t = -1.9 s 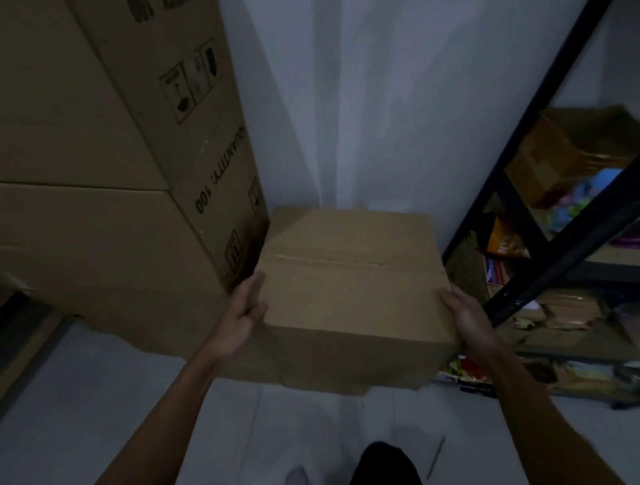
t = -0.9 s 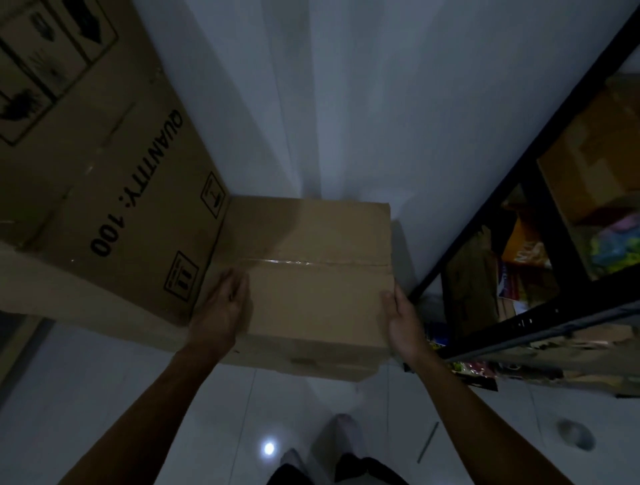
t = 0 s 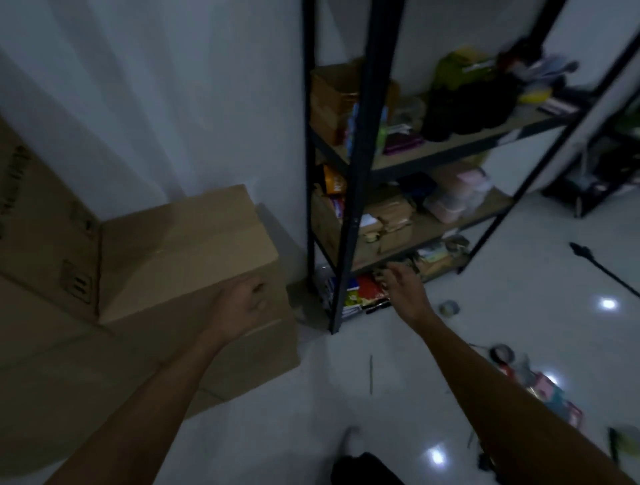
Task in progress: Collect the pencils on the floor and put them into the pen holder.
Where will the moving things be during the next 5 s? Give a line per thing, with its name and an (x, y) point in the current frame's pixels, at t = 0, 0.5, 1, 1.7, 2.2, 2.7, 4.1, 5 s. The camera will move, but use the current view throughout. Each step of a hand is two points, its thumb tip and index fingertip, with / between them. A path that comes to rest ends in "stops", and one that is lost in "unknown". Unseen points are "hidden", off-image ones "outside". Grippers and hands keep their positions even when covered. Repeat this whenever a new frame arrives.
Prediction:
bunch of colorful pencils: hidden hidden hidden (394, 391) (368, 373) (377, 377) (453, 394) (461, 384)
teal blue pencil: hidden (474, 410) (474, 410) (474, 410) (465, 407) (466, 401) (493, 412) (478, 418)
left hand: (263, 304)/(264, 294) (421, 340)/(423, 336) (494, 371)/(499, 370) (413, 375)/(411, 374) (379, 376)/(364, 364) (383, 378)/(378, 373) (455, 392)/(450, 392) (461, 395)/(453, 387)
right hand: (387, 273)/(385, 271) (547, 388)/(545, 378) (598, 422)/(591, 419) (487, 411)/(485, 408) (466, 405)/(467, 398) (466, 399)/(467, 395) (489, 416)/(495, 423) (477, 422)/(478, 418)

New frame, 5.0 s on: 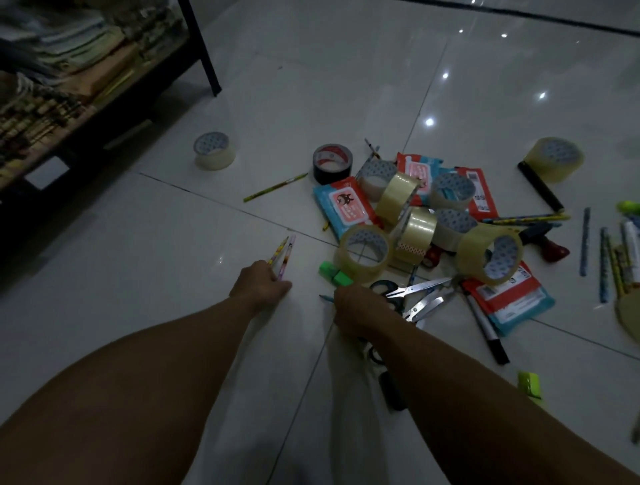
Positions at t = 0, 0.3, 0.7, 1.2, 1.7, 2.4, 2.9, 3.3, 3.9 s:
bunch of colorful pencils: (277, 264) (285, 270) (281, 289) (291, 279) (283, 262) (268, 256) (249, 261) (264, 224) (255, 187)
teal blue pencil: (340, 303) (349, 301) (366, 298) (328, 267) hidden hidden hidden hidden hidden
pink patterned pencil: (285, 259) (292, 260) (297, 273) (302, 258) hidden hidden hidden hidden hidden
yellow pencil: (364, 328) (369, 322) (351, 292) (320, 277) hidden hidden hidden hidden hidden
yellow patterned pencil: hidden hidden hidden hidden hidden (328, 209) (328, 209) (323, 211) (333, 196)
red and teal wipes pack with cartoon: (346, 205) (346, 205) (346, 205) (346, 205) (346, 205) (325, 232) (312, 275) stops
left hand: (292, 284)/(273, 282) (288, 278)/(276, 283) (291, 284)/(304, 284) (301, 272)/(318, 269) (289, 258)/(299, 255) (271, 258)/(282, 252) (254, 260)/(264, 256) (271, 226)/(278, 223) (261, 200)/(256, 195)
right hand: (343, 313)/(343, 303) (342, 269)/(347, 286) (350, 259)/(341, 265) (324, 240)/(320, 251) (315, 209)/(311, 226) (328, 260)/(334, 254) (323, 233)/(326, 238) (321, 212)/(342, 217) (336, 215)/(343, 228)

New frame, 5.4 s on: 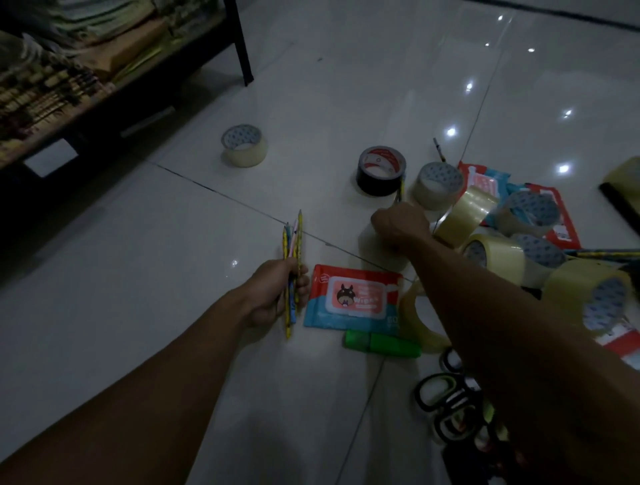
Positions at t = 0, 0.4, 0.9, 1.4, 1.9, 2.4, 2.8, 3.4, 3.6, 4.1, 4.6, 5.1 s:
bunch of colorful pencils: (293, 275) (310, 250) (309, 232) (328, 238) (358, 252) (392, 234) (377, 222) (339, 245) (338, 246) (328, 238) stops
yellow patterned pencil: (402, 194) (409, 227) (348, 277) (386, 341) hidden hidden hidden hidden hidden hidden hidden hidden
blue patterned pencil: (398, 200) (390, 217) (309, 206) (319, 234) hidden hidden hidden hidden hidden hidden hidden hidden
pink and dark patterned pencil: (440, 151) (440, 151) (440, 151) (440, 151) (440, 151) (440, 151) (440, 151) (440, 151) (440, 151) (440, 151) (440, 151) (422, 180)
whitish clear tape roll: (438, 186) (438, 186) (438, 186) (438, 186) (438, 186) (438, 186) (438, 186) (439, 184) (437, 183) (388, 205) stops
yellowish clear tape roll: (465, 216) (465, 216) (465, 216) (465, 216) (465, 216) (465, 216) (465, 216) (465, 216) (465, 216) (452, 241) (440, 225) (440, 225)
left hand: (299, 274)/(303, 272) (336, 241)/(331, 262) (338, 233)/(339, 249) (346, 223)/(353, 243) (399, 254)/(393, 261) (459, 234)/(435, 237) (402, 207)/(391, 229) (355, 230)/(354, 234) (355, 231)/(353, 235) (345, 224)/(343, 226) (342, 225)/(340, 232) (341, 224)/(340, 231)
right hand: (381, 217)/(385, 225) (383, 248)/(378, 248) (331, 267)/(321, 298) (344, 315)/(341, 324) (380, 343)/(381, 339) (378, 321)/(366, 302) (386, 312)/(361, 298) (447, 187)/(461, 176) (437, 191)/(456, 179) (418, 189)/(413, 194) (443, 175)/(457, 168) (440, 178)/(446, 173)

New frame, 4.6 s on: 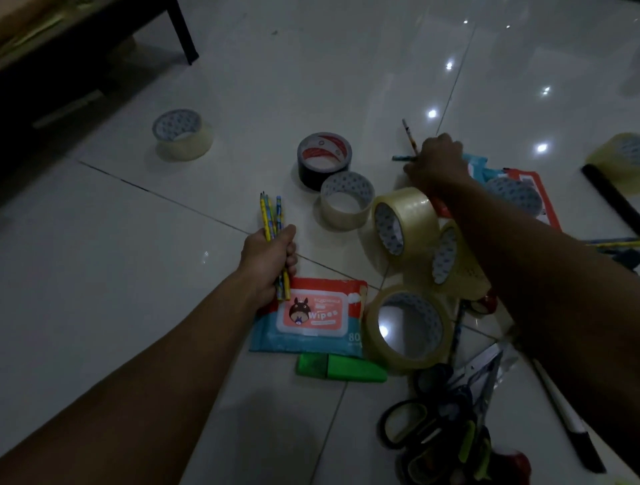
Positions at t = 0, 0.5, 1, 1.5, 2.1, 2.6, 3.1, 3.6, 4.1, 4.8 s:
bunch of colorful pencils: (275, 245) (277, 246) (327, 245) (432, 425) (500, 439) (617, 416) outside (636, 451) outside outside
pink and dark patterned pencil: (411, 138) (385, 170) (444, 85) (457, 330) (556, 437) hidden hidden hidden hidden hidden
left hand: (294, 226)/(291, 235) (293, 226)/(291, 234) (349, 221)/(346, 240) (465, 372)/(474, 368) (528, 411)/(550, 422) outside outside outside outside (516, 452)/(505, 463)
right hand: (409, 163)/(425, 155) (405, 167)/(412, 161) (461, 102)/(452, 114) (457, 355)/(445, 363) (565, 457)/(538, 448) outside outside outside outside (537, 381)/(528, 384)

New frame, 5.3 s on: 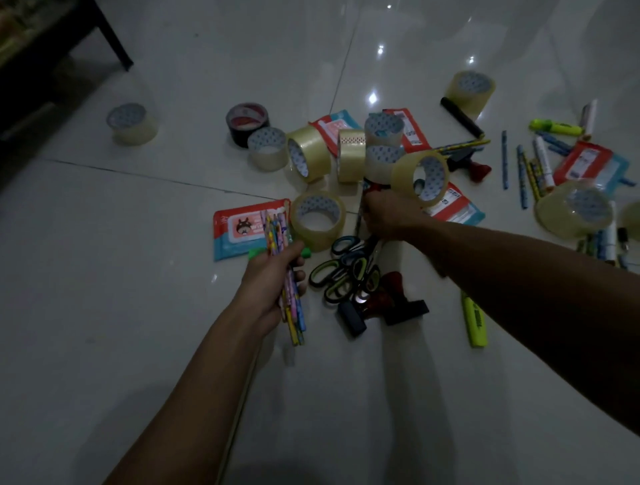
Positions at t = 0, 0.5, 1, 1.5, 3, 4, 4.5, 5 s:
bunch of colorful pencils: (286, 275) (309, 277) (292, 280) (297, 278) (344, 264) (318, 241) (346, 218) (348, 195)
dark blue patterned pencil: (359, 218) (359, 218) (356, 214) (369, 242) hidden hidden hidden hidden
small handful of blue and yellow pencils: hidden hidden hidden hidden hidden (411, 158) (403, 158) (386, 170)
tape roll with patterned strip: (351, 155) (351, 155) (351, 155) (351, 155) (351, 155) (330, 159) (340, 149) (340, 149)
wide yellowish tape roll: (420, 178) (420, 178) (420, 178) (420, 178) (420, 178) (383, 216) (379, 223) (379, 223)
whitish clear tape roll: (384, 163) (384, 163) (384, 163) (384, 163) (384, 163) (370, 179) stops
black-handled scissors: (355, 247) (364, 263) (364, 264) (364, 264) hidden hidden hidden hidden
left hand: (304, 243)/(302, 254) (325, 244)/(325, 254) (308, 248)/(309, 256) (313, 246)/(314, 255) (349, 230)/(356, 240) (326, 209)/(333, 221) (356, 185)/(365, 194) (361, 166)/(368, 175)
right hand: (370, 216)/(375, 215) (367, 257)/(370, 230) (375, 235)/(350, 216) (379, 253)/(373, 248) (369, 220)/(374, 236) (339, 213)/(356, 182) (429, 164)/(426, 159) (414, 171)/(406, 159)

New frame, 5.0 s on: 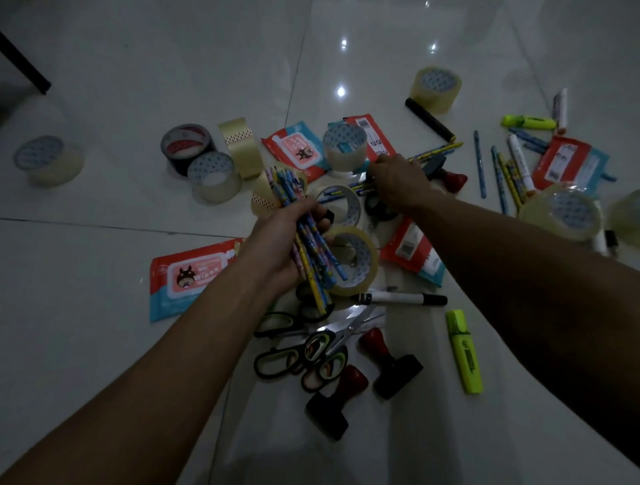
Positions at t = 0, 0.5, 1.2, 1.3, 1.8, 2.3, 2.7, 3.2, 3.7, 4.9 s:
bunch of colorful pencils: (306, 236) (302, 255) (321, 255) (313, 257) (311, 257) (305, 259) (263, 259) (250, 288) (290, 293) (362, 260)
small handful of blue and yellow pencils: (352, 188) (359, 206) (378, 201) (376, 202) (384, 214) (380, 160) (314, 196) (291, 274) (310, 306) hidden
left hand: (317, 201)/(327, 210) (313, 220)/(323, 229) (331, 217)/(341, 227) (322, 218)/(333, 228) (323, 217)/(335, 229) (321, 221)/(325, 230) (257, 193)/(274, 227) (255, 225)/(282, 252) (307, 237)/(310, 242) (390, 238)/(384, 249)
right hand: (383, 186)/(373, 173) (381, 211)/(388, 205) (397, 204)/(405, 196) (397, 204)/(402, 196) (402, 217)/(411, 211) (387, 184)/(398, 178) (310, 222)/(315, 227) (267, 279)/(285, 284) (293, 299)/(315, 307) (404, 276)/(380, 303)

